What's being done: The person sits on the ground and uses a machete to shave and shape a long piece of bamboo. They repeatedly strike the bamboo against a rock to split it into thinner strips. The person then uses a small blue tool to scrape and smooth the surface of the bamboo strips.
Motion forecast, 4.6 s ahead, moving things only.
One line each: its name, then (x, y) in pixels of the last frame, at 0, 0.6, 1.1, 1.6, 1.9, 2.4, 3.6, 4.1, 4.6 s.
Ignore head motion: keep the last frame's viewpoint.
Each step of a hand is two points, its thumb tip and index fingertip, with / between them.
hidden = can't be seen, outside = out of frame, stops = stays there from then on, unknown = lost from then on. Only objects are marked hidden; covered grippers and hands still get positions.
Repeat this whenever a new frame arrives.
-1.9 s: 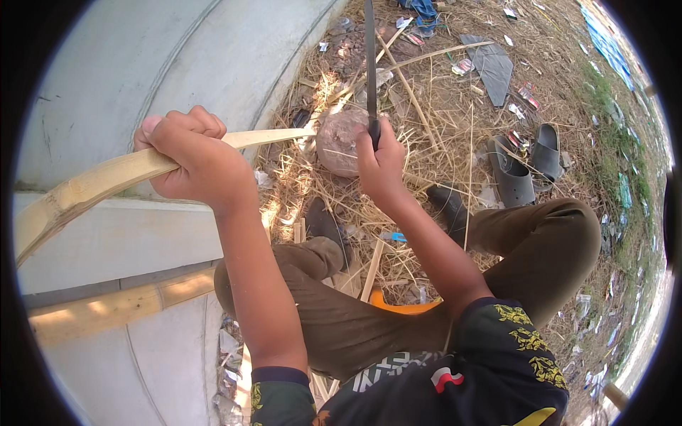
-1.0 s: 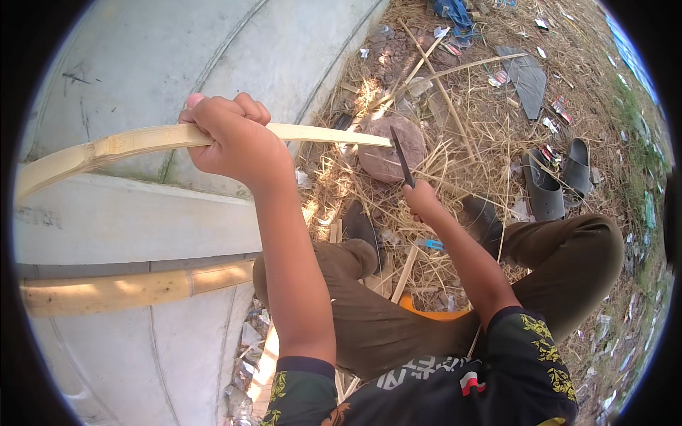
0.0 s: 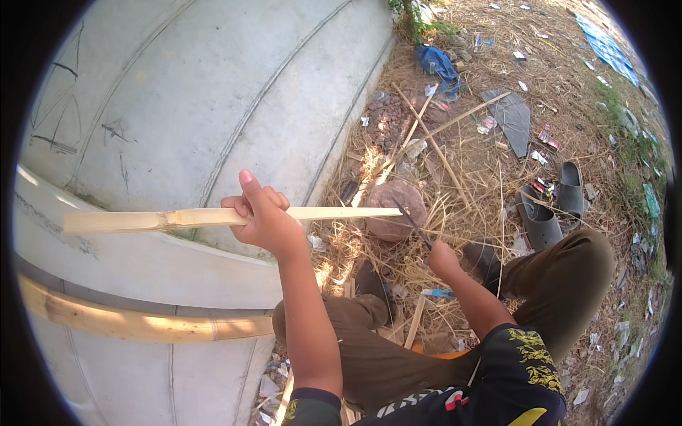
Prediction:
long flat bamboo strip: (224, 216) (227, 231) (227, 226) (217, 226) (217, 221) (217, 226) (269, 229) (271, 218) (264, 220)
black machete: (412, 224) (369, 157) (400, 218) (407, 223) (363, 190) (402, 233) (419, 213) (410, 226) (399, 203)
left hand: (242, 172)/(246, 210) (232, 183)/(234, 221) (238, 180)/(238, 215) (243, 177)/(240, 214) (249, 172)/(248, 210) (239, 182)/(239, 216) (192, 230)/(229, 231) (190, 217)/(225, 220) (183, 235)/(221, 230)
right hand: (429, 252)/(435, 248) (382, 206)/(391, 210) (410, 242)/(417, 243) (418, 242)/(424, 241) (388, 226)/(396, 227) (394, 249)/(401, 255) (416, 235)/(420, 245) (417, 248)/(426, 250) (404, 218)/(411, 230)

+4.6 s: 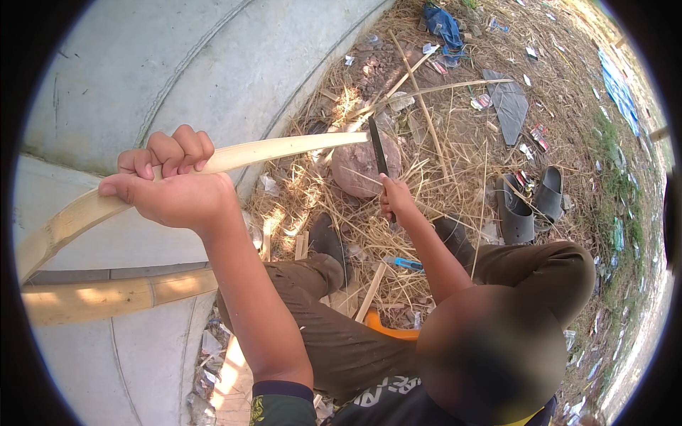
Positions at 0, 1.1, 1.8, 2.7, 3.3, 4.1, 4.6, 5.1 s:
long flat bamboo strip: (222, 160) (221, 165) (235, 141) (220, 163) (227, 152) (243, 142) (239, 149) (241, 150)
black machete: (379, 158) (408, 64) (383, 165) (416, 63) (474, 113) (388, 176) (382, 178) (374, 169)
left hand: (97, 187)/(155, 173) (104, 175)/(163, 172) (107, 143)/(173, 148) (104, 179)/(159, 178) (105, 161)/(164, 165) (115, 148)/(173, 160) stops
right hand: (381, 175)/(387, 191) (391, 132)/(388, 147) (389, 187)/(393, 194) (390, 134)/(394, 145) (400, 145)/(400, 158) (390, 213)/(395, 216) (388, 206)/(394, 213) (380, 204)/(384, 214)

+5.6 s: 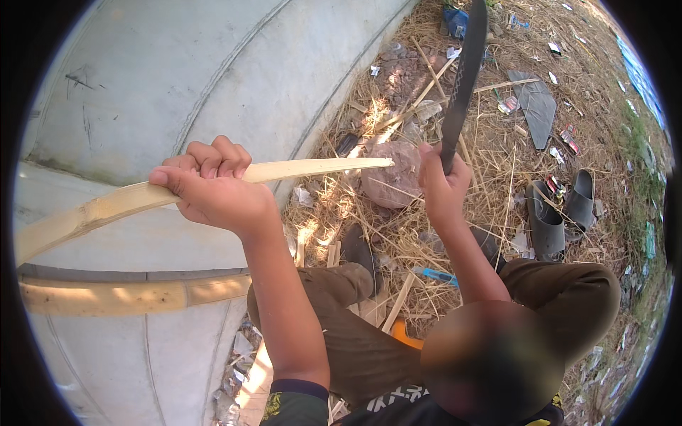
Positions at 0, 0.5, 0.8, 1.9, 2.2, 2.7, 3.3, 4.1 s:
long flat bamboo strip: (258, 173) (262, 140) (289, 95) (341, 91) (261, 112) (220, 107) (224, 112) (207, 142)
black machete: (462, 88) (433, 104) (403, 170) (412, 193) (413, 186) (427, 175) (428, 175) (414, 88)
left hand: (142, 172)/(198, 181) (158, 116)/(200, 145) (177, 51)/(217, 81) (215, 5)/(262, 53) (142, 76)/(194, 107) (136, 60)/(151, 91) (138, 21)/(143, 69) (140, 95)/(123, 117)
right hand: (426, 150)/(430, 170) (428, 150)/(433, 162) (412, 198)/(415, 207) (409, 228)/(414, 235) (415, 222)/(424, 225) (419, 213)/(423, 218) (418, 207)/(423, 212) (412, 142)/(416, 155)

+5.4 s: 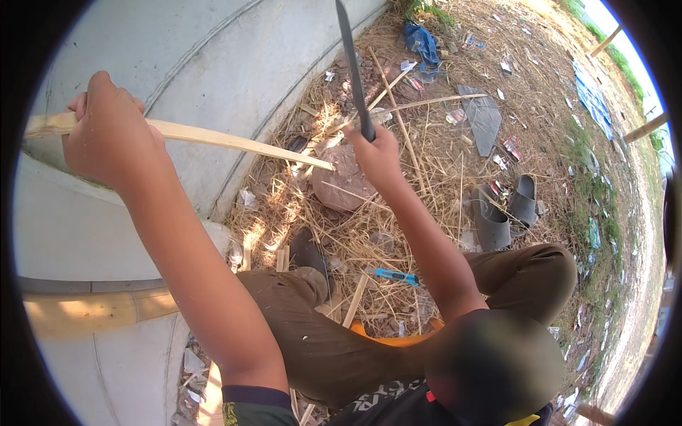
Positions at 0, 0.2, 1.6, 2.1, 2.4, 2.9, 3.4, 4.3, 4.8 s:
long flat bamboo strip: (176, 131) (181, 124) (180, 137) (181, 132) (160, 157) (169, 156) (160, 159) (217, 101) (202, 121)
black machete: (354, 72) (460, 143) (344, 186) (354, 197) (371, 53) (337, 122) (352, 205) (371, 190) (476, 110)
left hand: (112, 85)/(102, 96) (123, 63)/(116, 74) (112, 95)/(99, 107) (117, 89)/(103, 105) (103, 119)/(93, 132) (102, 124)/(96, 145) (106, 113)/(91, 145) (150, 49)/(129, 74) (129, 71)/(119, 90)
right hand: (347, 137)/(357, 149) (375, 163)/(380, 176) (351, 223)/(357, 227) (359, 230)/(363, 235) (354, 136)/(366, 145) (351, 184)/(364, 187) (360, 233)/(364, 236) (377, 212)/(385, 217) (407, 135)/(407, 153)

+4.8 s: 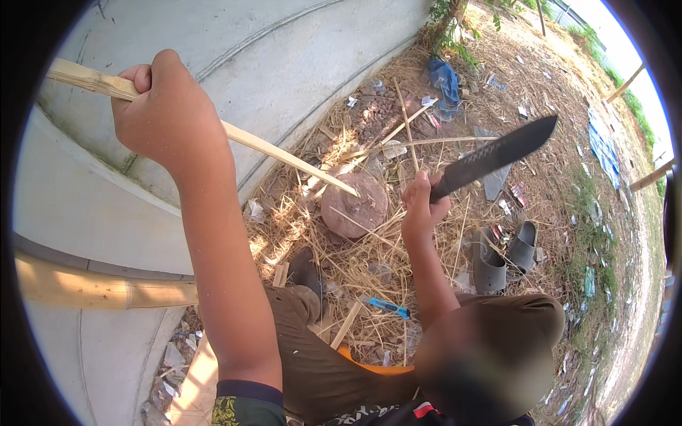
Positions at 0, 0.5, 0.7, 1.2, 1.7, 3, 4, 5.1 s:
long flat bamboo strip: (234, 133) (228, 134) (256, 117) (237, 126) (208, 151) (224, 130) (206, 140) (208, 136)
black machete: (490, 158) (395, 142) (392, 190) (437, 152) (399, 159) (374, 211) (458, 158) (407, 193)
left hand: (170, 66)/(158, 84) (167, 75)/(153, 93) (191, 47)/(175, 59) (183, 60)/(165, 70) (154, 98)/(136, 116) (173, 78)/(149, 100) (160, 94)/(140, 115) (160, 90)/(141, 110)
right hand: (422, 174)/(419, 191) (383, 187)/(389, 201) (385, 218)/(386, 225) (388, 201)/(388, 213) (387, 202)/(393, 213) (380, 235)/(383, 242) (396, 182)/(397, 199) (377, 221)/(380, 231)

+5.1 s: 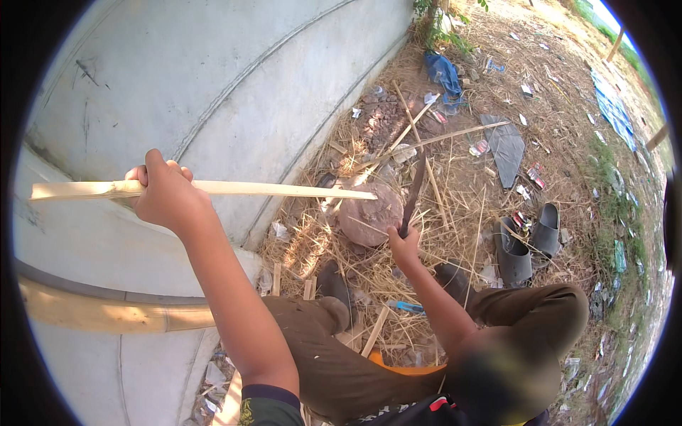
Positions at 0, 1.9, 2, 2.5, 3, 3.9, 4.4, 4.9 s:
long flat bamboo strip: (208, 187) (542, 139) (559, 161) (472, 257) (356, 280) (264, 295) (261, 325) (243, 317)
black machete: (412, 197) (520, 197) (547, 165) (516, 238) (447, 239) (392, 272) (386, 258) (377, 260)
left hand: (160, 159)/(148, 177) (394, 273)/(398, 230) (385, 280)/(391, 239) (440, 345)/(445, 312) (261, 305)/(274, 284) (195, 306)/(219, 284) (214, 348)/(259, 303) (197, 332)/(245, 289)
right hand: (388, 229)/(392, 238) (508, 216)/(484, 229) (537, 202)/(510, 212) (523, 197)/(513, 197) (428, 258)/(422, 258) (391, 302)/(396, 307) (397, 284)/(398, 294) (391, 295)/(394, 297)

